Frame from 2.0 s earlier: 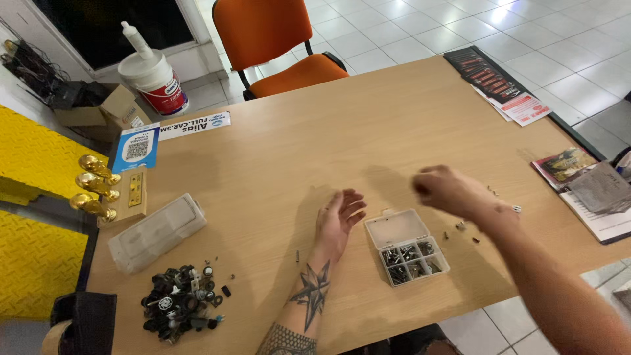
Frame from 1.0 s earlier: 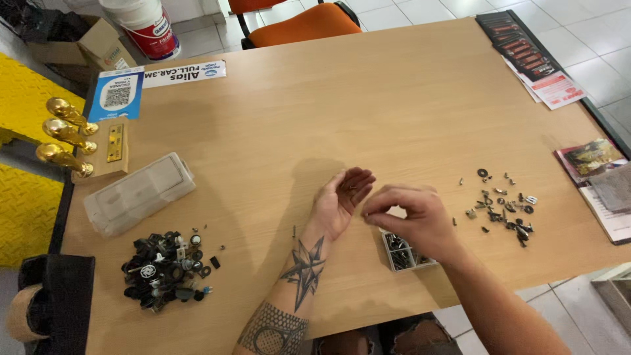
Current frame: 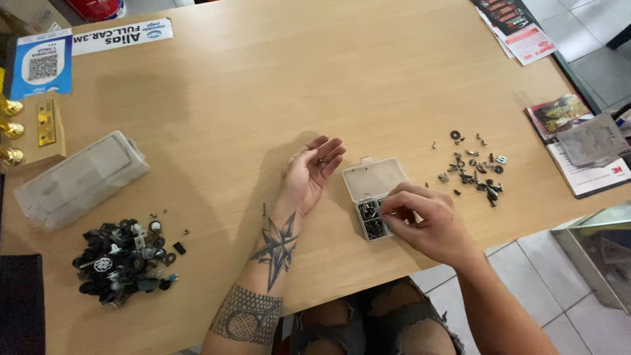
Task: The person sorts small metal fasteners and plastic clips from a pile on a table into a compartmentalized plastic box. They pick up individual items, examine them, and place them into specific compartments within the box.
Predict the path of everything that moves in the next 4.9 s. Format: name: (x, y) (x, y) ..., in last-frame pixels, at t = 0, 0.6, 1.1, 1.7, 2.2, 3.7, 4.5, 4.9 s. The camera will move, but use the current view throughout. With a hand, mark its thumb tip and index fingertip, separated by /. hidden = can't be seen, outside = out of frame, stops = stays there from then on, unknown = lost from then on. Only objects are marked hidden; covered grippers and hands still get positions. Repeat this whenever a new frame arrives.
small silver screw: (382, 217) (397, 204) hidden hidden hidden hidden hidden hidden
small metal screw: (322, 161) (334, 163) (344, 165) (359, 175) (369, 208) hidden hidden hidden
small metal screw: hidden hidden (333, 169) (336, 169) (323, 167) (340, 171) (373, 175) (388, 177)
left hand: (316, 149)/(326, 139) (325, 160)/(334, 139) (324, 141)/(353, 137) (318, 134)/(361, 139) (311, 136)/(342, 140) (293, 131)/(352, 133) (329, 142)/(361, 146) (324, 144)/(334, 151)
right hand: (378, 219)/(380, 215) (401, 202)/(397, 200) (385, 182)/(381, 174) (355, 179)/(354, 171) (367, 218)/(373, 206) (348, 182)/(342, 174) (353, 176)/(350, 175) (389, 180)/(388, 177)

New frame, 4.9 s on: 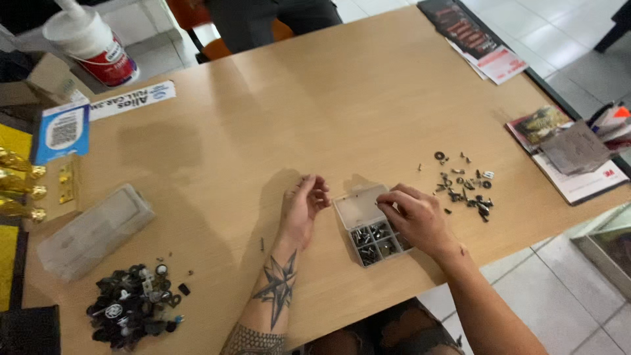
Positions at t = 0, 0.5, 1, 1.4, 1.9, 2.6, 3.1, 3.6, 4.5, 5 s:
small metal screw: (377, 203) (375, 207) (366, 209) (364, 209) (361, 210) (359, 223) (372, 231) hidden hidden hidden
left hand: (314, 178)/(324, 183) (314, 179)/(321, 184) (317, 178)/(324, 184) (319, 179)/(326, 184) (319, 203)/(347, 200) (321, 187)/(331, 188) (323, 189)/(333, 190) (331, 186)/(338, 188) (339, 189)/(340, 195) (342, 190)/(341, 196)
right hand: (378, 205)/(376, 203) (376, 208)/(375, 204) (367, 209)/(366, 206) (366, 209)/(366, 207) (363, 210)/(363, 207) (364, 222)/(357, 218) (373, 232)/(369, 228) (407, 239)/(403, 231) (490, 220)/(491, 204) (474, 205)/(468, 192)

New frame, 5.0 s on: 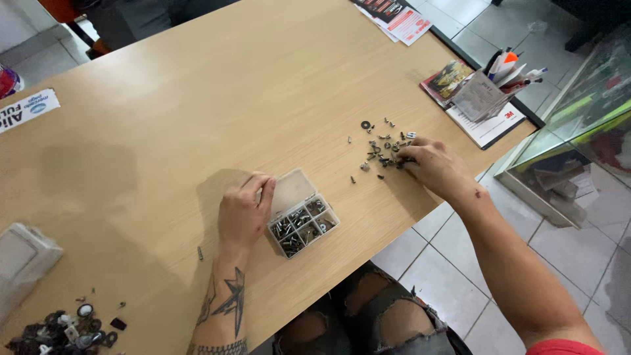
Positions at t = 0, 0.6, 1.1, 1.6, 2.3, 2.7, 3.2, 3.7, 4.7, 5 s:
short dark screw: hidden hidden hidden hidden (263, 198) (272, 212) (291, 204) (298, 205) hidden hidden
left hand: (273, 178)/(274, 184) (272, 177)/(275, 182) (246, 168)/(263, 167) (228, 167)/(243, 158) (242, 183)/(232, 166) (238, 183)/(230, 167) (236, 179)/(228, 167) (224, 166)/(231, 169) (241, 180)/(246, 181) (252, 190)/(254, 184)
right hand: (403, 166)/(396, 155) (400, 156)/(397, 153) (323, 154)/(320, 146) (241, 176)/(233, 172) (267, 201)/(259, 192) (274, 216)/(268, 205) (295, 208)/(287, 201) (304, 203)/(295, 197) (279, 208)/(277, 205) (299, 226)/(299, 217)

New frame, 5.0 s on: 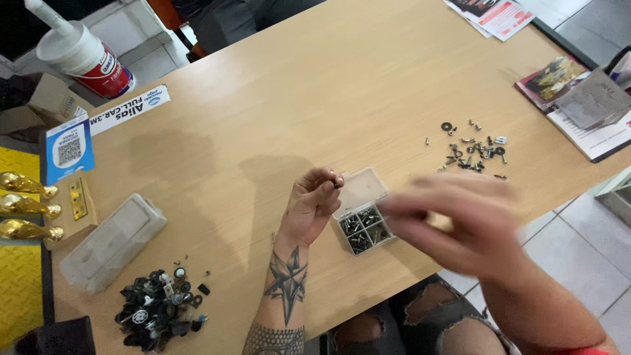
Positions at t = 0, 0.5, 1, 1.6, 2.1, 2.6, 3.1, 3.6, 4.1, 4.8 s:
black-headed screw: (338, 180) (366, 201) hidden hidden hidden hidden hidden hidden hidden hidden
silver bolt: hidden (329, 196) (336, 191) (336, 188) (397, 215) hidden hidden hidden hidden hidden
left hand: (331, 184)/(333, 178) (333, 174)/(344, 166) (295, 157)/(335, 147) (336, 183)/(333, 146) (307, 162)/(314, 159) (304, 163)/(310, 162) stops
right hand: (396, 223)/(397, 214) (365, 204)/(366, 201) (363, 201)/(364, 198) (335, 191)/(337, 186) (397, 215)/(400, 211) (469, 210)/(467, 202) (511, 160)/(505, 147) (509, 147)/(497, 140) (503, 156)/(498, 148) (494, 177)/(501, 178)

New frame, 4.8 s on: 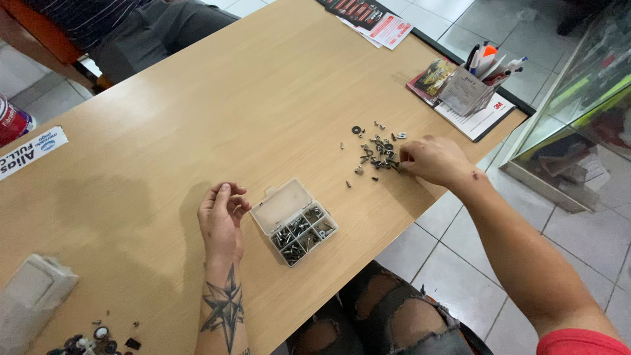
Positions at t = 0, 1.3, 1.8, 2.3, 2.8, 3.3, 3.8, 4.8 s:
small bunch of screws: (398, 166) (370, 149) (372, 148) (369, 143) (341, 147) (236, 201) (216, 204) hidden
left hand: (226, 187)/(233, 187) (224, 186)/(230, 185) (227, 185)/(233, 184) (223, 184)/(229, 183) (234, 183)/(242, 181) (226, 183)/(239, 171) (205, 185)/(214, 175) (204, 187)/(215, 186)
right hand: (400, 168)/(407, 168) (378, 158)/(372, 153) (377, 155)/(378, 153) (374, 150)/(375, 149) (342, 148)/(338, 144) (236, 189)/(227, 188) (251, 172)/(247, 170) (261, 175)/(258, 172)

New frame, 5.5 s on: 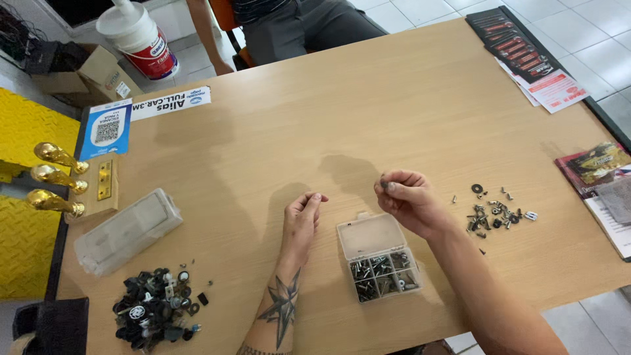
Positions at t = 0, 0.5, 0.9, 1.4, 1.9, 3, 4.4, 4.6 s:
dark screw with wide head: (385, 183) (389, 197) (385, 194) (389, 179) (367, 211) (364, 230) hidden hidden
left hand: (318, 196)/(327, 200) (351, 223)/(339, 217) (338, 219)/(330, 212) (266, 190)/(292, 190) (253, 188)/(283, 195) (287, 184)/(306, 194) (309, 192)/(352, 187) (311, 192)/(351, 186)
right hand: (385, 187)/(380, 179) (388, 199)/(387, 192) (387, 197)/(384, 189) (393, 185)/(389, 184) (369, 210)/(366, 203) (363, 230)/(358, 225) (343, 229)/(337, 215) (343, 227)/(337, 221)

